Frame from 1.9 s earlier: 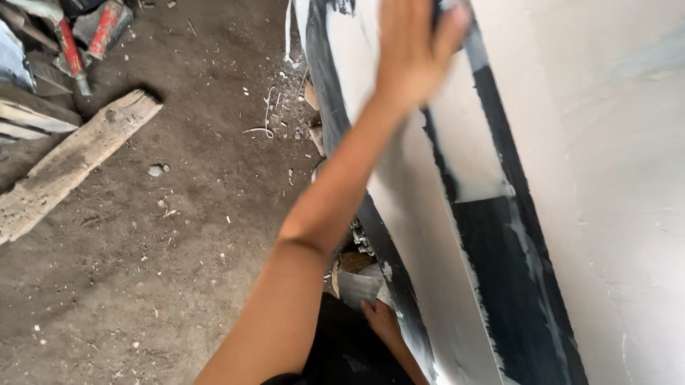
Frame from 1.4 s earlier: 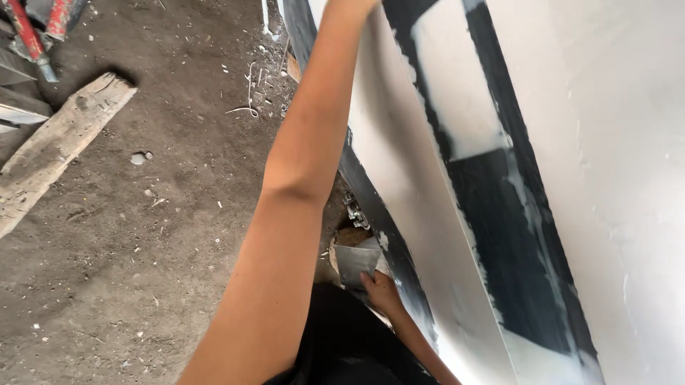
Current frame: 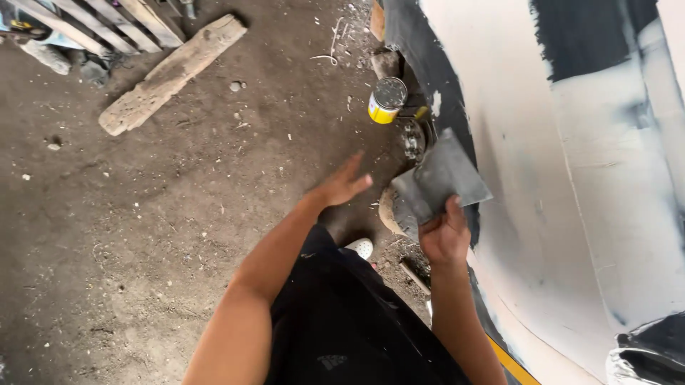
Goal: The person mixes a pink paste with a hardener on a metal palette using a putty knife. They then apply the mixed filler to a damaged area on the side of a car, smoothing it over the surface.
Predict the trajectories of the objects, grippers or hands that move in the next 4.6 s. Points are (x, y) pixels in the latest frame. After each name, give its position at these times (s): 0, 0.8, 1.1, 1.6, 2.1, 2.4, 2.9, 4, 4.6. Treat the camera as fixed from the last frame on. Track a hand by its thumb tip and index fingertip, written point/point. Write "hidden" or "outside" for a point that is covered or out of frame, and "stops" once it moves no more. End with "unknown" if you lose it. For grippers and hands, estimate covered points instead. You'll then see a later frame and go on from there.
large metal putty spreader (palette): (449, 176) (272, 211) (250, 231) (257, 286) outside outside outside outside outside
small metal putty spreader: (413, 195) (277, 235) (255, 240) (245, 308) outside outside outside outside outside
left hand: (378, 192)/(374, 154) (267, 203)/(287, 182) (220, 232)/(256, 209) (234, 283)/(265, 262) outside outside outside outside outside
right hand: (451, 195)/(438, 182) (266, 235)/(277, 217) (237, 254)/(248, 232) (235, 308)/(253, 286) outside outside outside outside outside

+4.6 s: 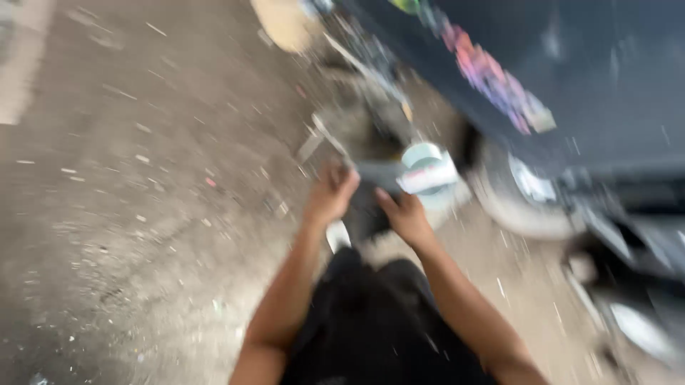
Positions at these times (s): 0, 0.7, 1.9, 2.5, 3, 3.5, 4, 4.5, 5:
large metal putty spreader (palette): (366, 198) (412, 165) (340, 220) (316, 256) (320, 215) (359, 221) (343, 198) (353, 211) (440, 243)
small metal putty spreader: (383, 179) (420, 127) hidden hidden (352, 174) (375, 182) (401, 189) (481, 172) (461, 197)
left hand: (356, 176)/(337, 161) (303, 194)/(276, 179) (338, 246)/(324, 245) (355, 258)/(326, 237) (330, 255)/(298, 237) (354, 224)/(330, 216) (335, 214)/(336, 209) (338, 211)/(337, 212) (423, 215)/(422, 213)
right hand: (382, 193)/(383, 190) (432, 131)/(417, 137) (351, 230)/(350, 236) (350, 229)/(339, 220) (362, 181)/(358, 204) (384, 203)/(374, 200) (412, 204)/(406, 195) (497, 159)/(493, 153) (438, 193)/(435, 172)

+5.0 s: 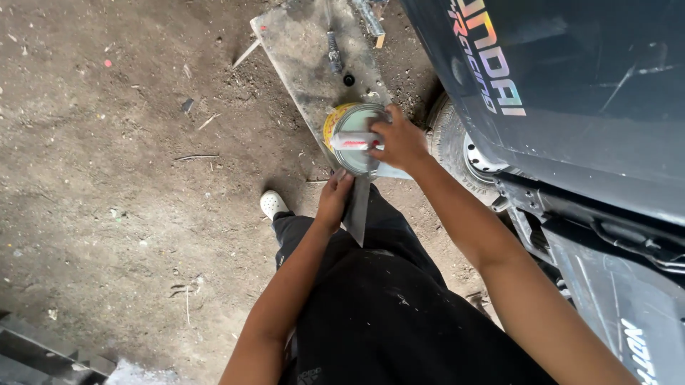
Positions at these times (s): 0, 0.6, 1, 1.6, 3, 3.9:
large metal putty spreader (palette): (358, 210) (368, 205) (313, 124) (291, 74) (341, 179) (307, 149)
small metal putty spreader: (392, 168) (411, 173) (369, 89) (336, 72) (357, 127) (402, 150)
round metal can lid: (362, 140) (365, 145) (315, 54) (294, 33) (302, 39) (302, 39)
white and red hardener tube: (356, 141) (368, 140) (313, 37) (293, 28) (305, 38) (305, 38)
left hand: (347, 176)/(349, 171) (352, 174)/(353, 164) (291, 93)/(291, 88) (266, 58)/(275, 60) (333, 151)/(345, 155) (284, 140)/(299, 127)
right hand: (369, 157)/(372, 131) (385, 160)/(392, 135) (335, 71)/(342, 39) (310, 50)/(321, 28) (365, 137)/(363, 132) (407, 161)/(406, 147)

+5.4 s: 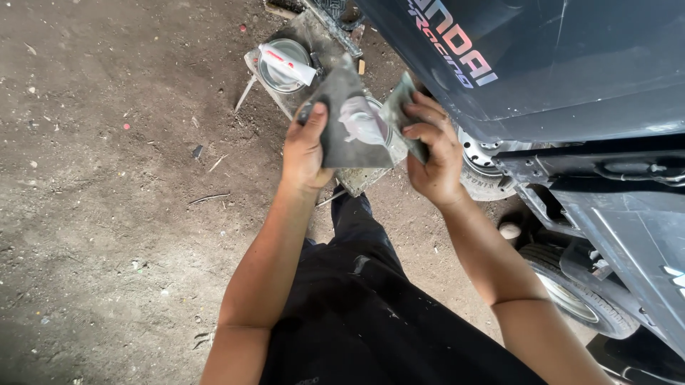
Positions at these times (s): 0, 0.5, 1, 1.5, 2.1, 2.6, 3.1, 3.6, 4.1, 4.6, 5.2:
large metal putty spreader (palette): (345, 123) (333, 128) (279, 118) (263, 119) (330, 111) (346, 113) (327, 132) (317, 145) (311, 128) (308, 125) (258, 112)
small metal putty spreader: (404, 115) (372, 120) (351, 126) (356, 134) (424, 114) (385, 135) (390, 110) (377, 107) (378, 164) (381, 134) (324, 162)
left hand: (320, 106)/(332, 96) (307, 113)/(315, 104) (245, 118)/(263, 102) (234, 129)/(250, 111) (309, 101)/(312, 98) (327, 105)/(336, 95) (305, 121)/(320, 106) (287, 132)/(303, 116) (281, 131)/(286, 116) (286, 141)/(284, 117) (260, 134)/(253, 113)
right hand: (394, 134)/(402, 131) (373, 145)/(376, 137) (366, 134)/(356, 120) (369, 137)/(361, 127) (431, 126)/(424, 105) (383, 162)/(382, 151) (384, 132)/(376, 127) (388, 140)/(370, 127) (377, 180)/(372, 153) (368, 159)/(364, 119) (329, 199)/(315, 174)

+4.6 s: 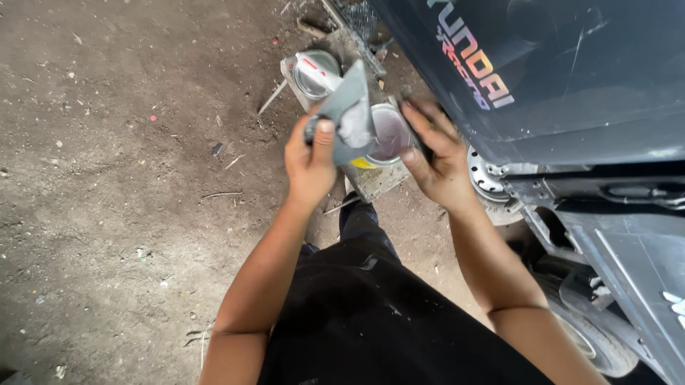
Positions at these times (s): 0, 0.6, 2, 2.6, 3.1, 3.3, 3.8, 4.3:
large metal putty spreader (palette): (346, 115) (307, 97) (298, 125) (303, 131) (294, 137) (291, 134) (297, 127) (302, 136)
small metal putty spreader: (412, 126) (358, 148) (364, 135) (277, 95) (267, 109) (267, 106) (280, 92) (286, 98)
round metal can lid: (316, 74) (316, 74) (316, 74) (316, 74) (311, 77) (308, 82) (376, 108) (382, 133)
white and red hardener tube: (318, 72) (318, 72) (318, 72) (315, 67) (322, 51) (323, 53) (411, 78) (415, 110)
left hand: (326, 126)/(324, 107) (307, 116)/(301, 98) (272, 117)/(283, 108) (280, 130)/(289, 125) (272, 136)/(280, 133) (269, 134)/(278, 132) (273, 121)/(281, 121) (277, 128)/(287, 128)
right hand: (397, 148)/(399, 112) (358, 182)/(349, 157) (373, 152)/(360, 140) (328, 90)/(331, 70) (328, 72)/(336, 53) (329, 74)/(334, 57) (400, 106)/(414, 92) (405, 130)/(423, 120)

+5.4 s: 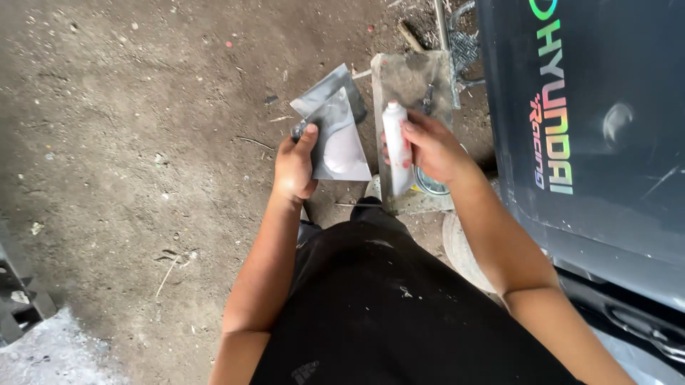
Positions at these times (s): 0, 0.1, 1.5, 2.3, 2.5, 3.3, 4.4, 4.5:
large metal putty spreader (palette): (336, 141) (335, 141) (346, 152) (347, 154) (348, 155) (345, 149) (266, 166) (260, 163)
small metal putty spreader: (325, 92) (326, 91) (338, 101) (339, 102) (340, 103) (337, 94) (332, 138) (311, 145)
white and red hardener tube: (397, 147) (393, 146) (380, 131) (380, 133) (380, 134) (441, 163) hidden hidden
left hand: (311, 125)/(322, 124) (311, 125)/(322, 124) (327, 133)/(337, 137) (333, 136)/(341, 138) (334, 137)/(341, 138) (323, 133)/(331, 132) (235, 160)/(249, 154) (230, 161)/(244, 159)
right hand: (406, 124)/(392, 112) (403, 123)/(389, 110) (383, 137)/(389, 122) (384, 139)/(389, 124) (384, 139)/(388, 125) (423, 153)/(423, 140) (352, 141)/(337, 114) (315, 166)/(308, 137)

